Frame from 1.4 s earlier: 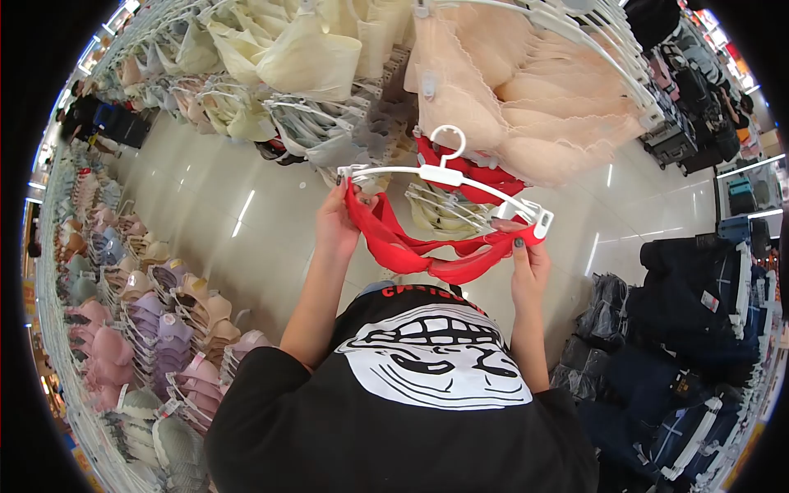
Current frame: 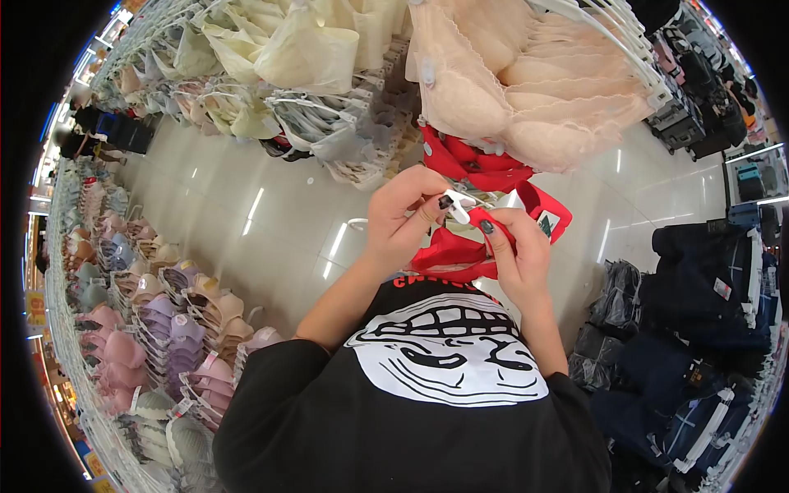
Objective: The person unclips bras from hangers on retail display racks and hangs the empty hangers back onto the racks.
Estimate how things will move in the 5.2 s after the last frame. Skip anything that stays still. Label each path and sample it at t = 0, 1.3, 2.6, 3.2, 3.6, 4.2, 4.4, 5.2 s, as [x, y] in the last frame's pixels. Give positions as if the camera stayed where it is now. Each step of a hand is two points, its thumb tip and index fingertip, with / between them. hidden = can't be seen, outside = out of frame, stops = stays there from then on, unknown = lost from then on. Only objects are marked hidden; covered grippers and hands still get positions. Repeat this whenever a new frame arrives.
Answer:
red bra: [475, 246] [466, 251] [476, 242] [464, 238] [451, 231] stops
white clip hanger: [425, 214] [423, 219] [462, 200] [438, 201] [419, 205] [411, 201] [410, 201] [403, 207]
left hand: [443, 199]/[451, 194] [448, 213]/[448, 201] [397, 215]/[404, 197] [457, 203]/[457, 188] [448, 182]/[448, 187] [440, 185]/[438, 171] [438, 182]/[436, 171] [433, 178]/[431, 172]
right hand: [488, 227]/[488, 220] [480, 222]/[486, 207] [560, 209]/[554, 206] [477, 207]/[482, 198] [460, 201]/[483, 169] [456, 194]/[476, 174] [456, 193]/[476, 173] [454, 197]/[465, 175]

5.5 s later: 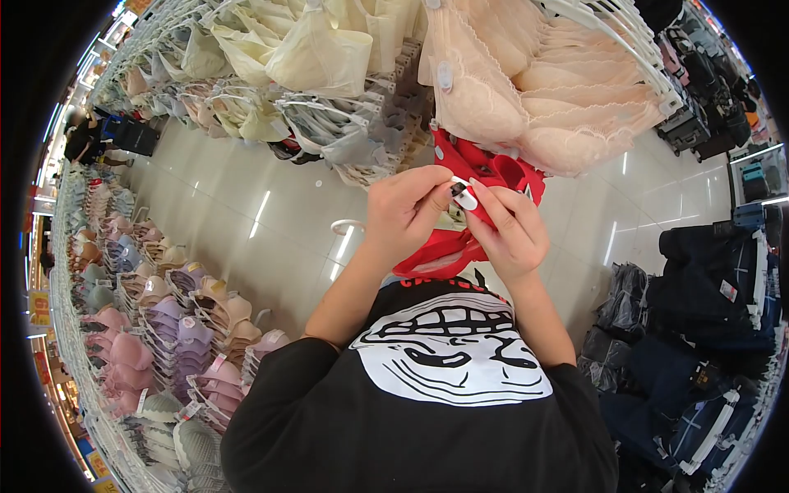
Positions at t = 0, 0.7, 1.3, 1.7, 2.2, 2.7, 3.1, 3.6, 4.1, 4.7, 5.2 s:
red bra: [462, 238] [461, 241] [462, 246] [492, 239] [494, 225] [480, 212] [481, 198] [474, 180] stops
white clip hanger: [414, 213] [414, 212] [441, 213] [489, 198] [503, 176] [489, 171] [491, 161] [482, 145] stops
left hand: [452, 187]/[448, 179] [448, 195]/[443, 182] [454, 215]/[453, 199] [429, 204]/[429, 192] [436, 171]/[440, 166] [425, 167]/[426, 160] [428, 158]/[427, 149] [405, 234]/[397, 225] [378, 311]/[373, 313] [425, 278]/[421, 278] [404, 306]/[398, 310]
right hand: [474, 206]/[483, 184] [464, 212]/[477, 188] [501, 235]/[507, 229] [562, 230]/[556, 229] [569, 214]/[562, 210] [549, 202]/[541, 199] [547, 193]/[541, 190] [520, 274]/[518, 279] [513, 332]/[511, 333] [499, 283]/[493, 281] [517, 324]/[520, 325]

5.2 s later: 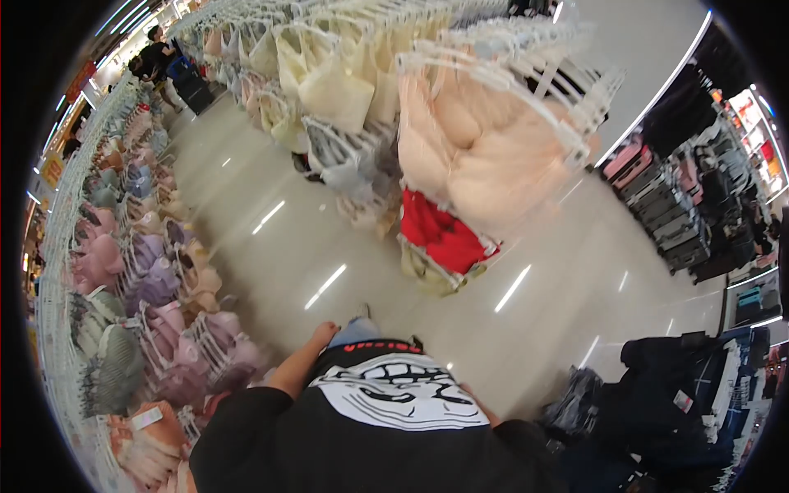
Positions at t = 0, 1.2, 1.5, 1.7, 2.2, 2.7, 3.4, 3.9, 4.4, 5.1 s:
yellow bra: [425, 274] [425, 274] [425, 274] [425, 274] [425, 274] [428, 276] [389, 305] [355, 309] [304, 271] [285, 282]
white clip hanger: [429, 261] [429, 261] [429, 261] [429, 261] [429, 261] [433, 261] [381, 291] [346, 296] [314, 268] [260, 280]
left hand: [340, 328]/[335, 330] [298, 348]/[298, 345] [285, 340]/[288, 341] [278, 341]/[281, 342] [301, 369]/[302, 370] [310, 371]/[310, 371] [298, 303]/[296, 291] [296, 282]/[302, 274] [259, 266]/[262, 263] [234, 281]/[240, 276]
right hand: [446, 389]/[450, 391] [387, 352]/[385, 352] [357, 341]/[356, 339] [385, 323]/[386, 321] [447, 274]/[440, 276] [453, 276]/[445, 272] [405, 287]/[400, 286] [376, 311]/[368, 307] [336, 298]/[334, 291] [235, 274]/[239, 267]

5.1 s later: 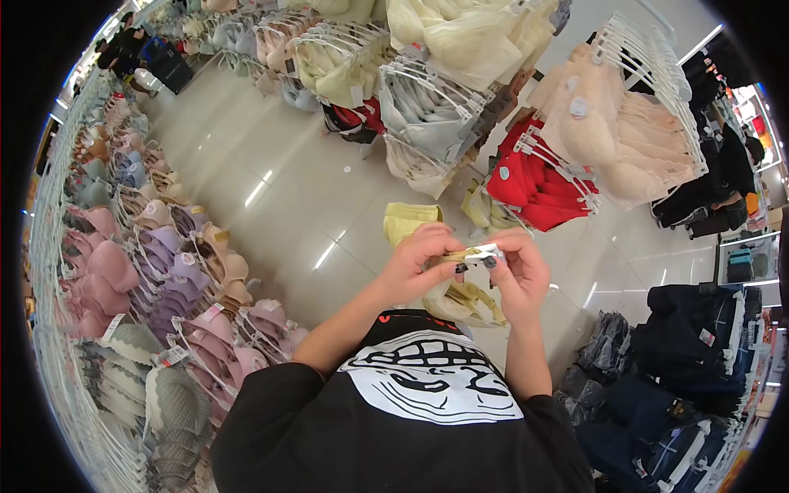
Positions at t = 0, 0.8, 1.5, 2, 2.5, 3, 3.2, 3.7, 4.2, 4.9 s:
yellow bra: [432, 256] [425, 262] [399, 246] [399, 258] [403, 254] [409, 268] [408, 254] [411, 258] [414, 257] [420, 259]
white clip hanger: [487, 261] [492, 278] [499, 302] [499, 309] [498, 306] [506, 299] [506, 299] [504, 287] [498, 299] [498, 310]
left hand: [458, 268]/[462, 260] [443, 271]/[446, 269] [449, 288]/[450, 279] [456, 292]/[455, 281] [459, 295]/[463, 281] [462, 298]/[468, 291] [455, 291]/[463, 283] [443, 283]/[448, 274] [445, 292]/[453, 286] [454, 307]/[463, 300]
right hand: [487, 259]/[489, 249] [505, 269]/[506, 258] [475, 296]/[487, 271] [475, 293]/[487, 277] [475, 292]/[485, 282] [482, 288]/[492, 280] [484, 289]/[491, 281] [507, 287]/[512, 275] [513, 292]/[500, 283] [509, 302]/[497, 295]

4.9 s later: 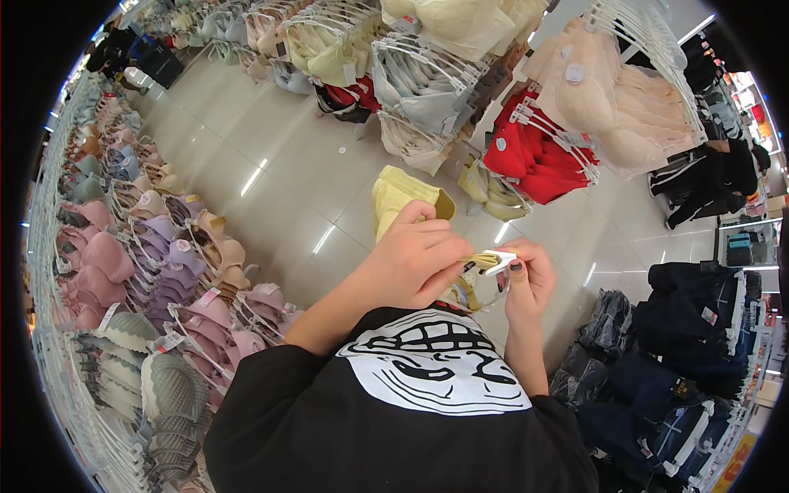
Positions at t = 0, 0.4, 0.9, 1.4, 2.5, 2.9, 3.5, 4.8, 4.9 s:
yellow bra: [417, 222] [411, 220] [403, 217] [404, 211] [403, 211] [432, 237] [428, 255] [385, 235] [385, 231]
white clip hanger: [502, 265] [494, 260] [486, 258] [487, 258] [494, 250] [491, 249] [518, 239] [499, 264] [506, 267]
left hand: [454, 265]/[463, 257] [460, 268]/[466, 255] [451, 261]/[463, 248] [448, 258]/[461, 244] [467, 258]/[473, 233] [461, 269]/[469, 241] [455, 260]/[463, 260] [445, 258]/[446, 250] [447, 259]/[449, 248]
right hand: [513, 259]/[499, 253] [504, 256]/[494, 250] [489, 262]/[490, 248] [483, 264]/[488, 247] [499, 253]/[506, 238] [485, 254]/[496, 236] [507, 242]/[518, 225] [462, 268]/[468, 236] [468, 262]/[476, 235]

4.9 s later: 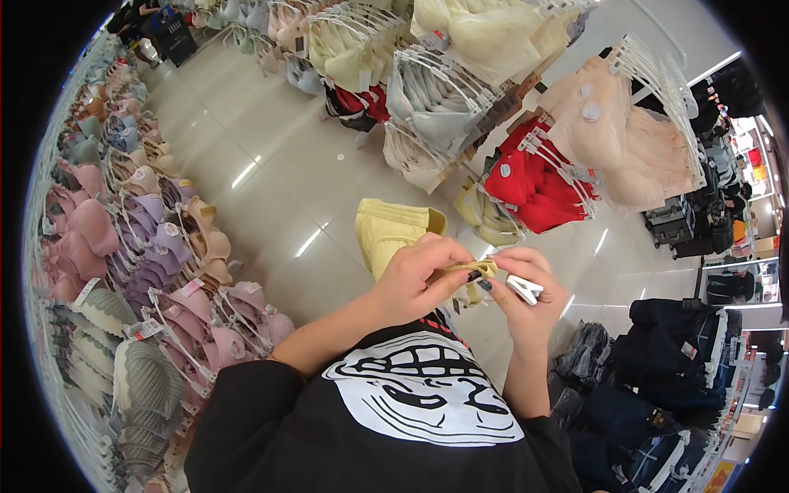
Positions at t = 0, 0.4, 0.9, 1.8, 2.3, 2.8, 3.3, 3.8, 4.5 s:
yellow bra: [406, 242] [414, 240] [403, 233] [394, 243] [407, 238] [417, 240] [410, 223] stops
white clip hanger: [523, 290] [521, 289] [516, 282] [529, 272] [529, 275] [534, 278] [514, 285] [522, 301] [506, 282]
left hand: [465, 277]/[468, 266] [470, 270]/[476, 253] [469, 265]/[474, 233] [479, 264]/[482, 238] [478, 270]/[487, 244] [476, 272]/[483, 259] [459, 270]/[466, 258] [466, 280]/[476, 268] [462, 274]/[470, 261]
right hand: [485, 282]/[497, 256] [492, 269]/[503, 248] [488, 262]/[496, 245] [499, 252]/[503, 243] [496, 262]/[501, 254] [502, 266]/[509, 254] [510, 296]/[529, 267] [489, 284]/[499, 269] [493, 289]/[517, 267]

